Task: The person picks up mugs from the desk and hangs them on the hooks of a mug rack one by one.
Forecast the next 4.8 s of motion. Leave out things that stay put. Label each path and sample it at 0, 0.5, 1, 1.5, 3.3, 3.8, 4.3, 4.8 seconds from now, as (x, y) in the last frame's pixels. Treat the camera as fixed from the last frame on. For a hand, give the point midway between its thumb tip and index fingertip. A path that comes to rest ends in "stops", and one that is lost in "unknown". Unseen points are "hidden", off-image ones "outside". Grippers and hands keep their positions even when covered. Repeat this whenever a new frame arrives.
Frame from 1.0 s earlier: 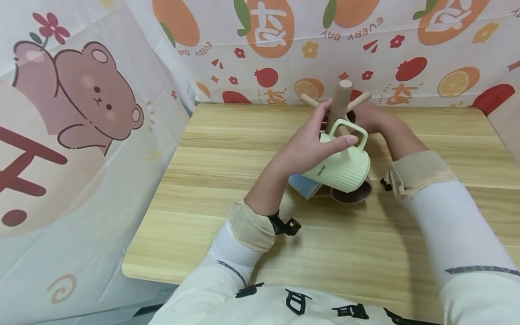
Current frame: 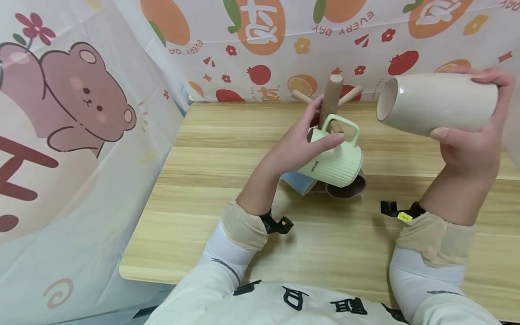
beige ceramic mug: (437, 105) (411, 135) (357, 163) (367, 147) (430, 96) (395, 100) (370, 106) (361, 116)
left hand: (323, 113) (295, 116) (320, 144) (331, 166) (312, 114) (321, 117) stops
right hand: (436, 108) (418, 153) (366, 188) (386, 161) (433, 90) (394, 89) (359, 100) (347, 113)

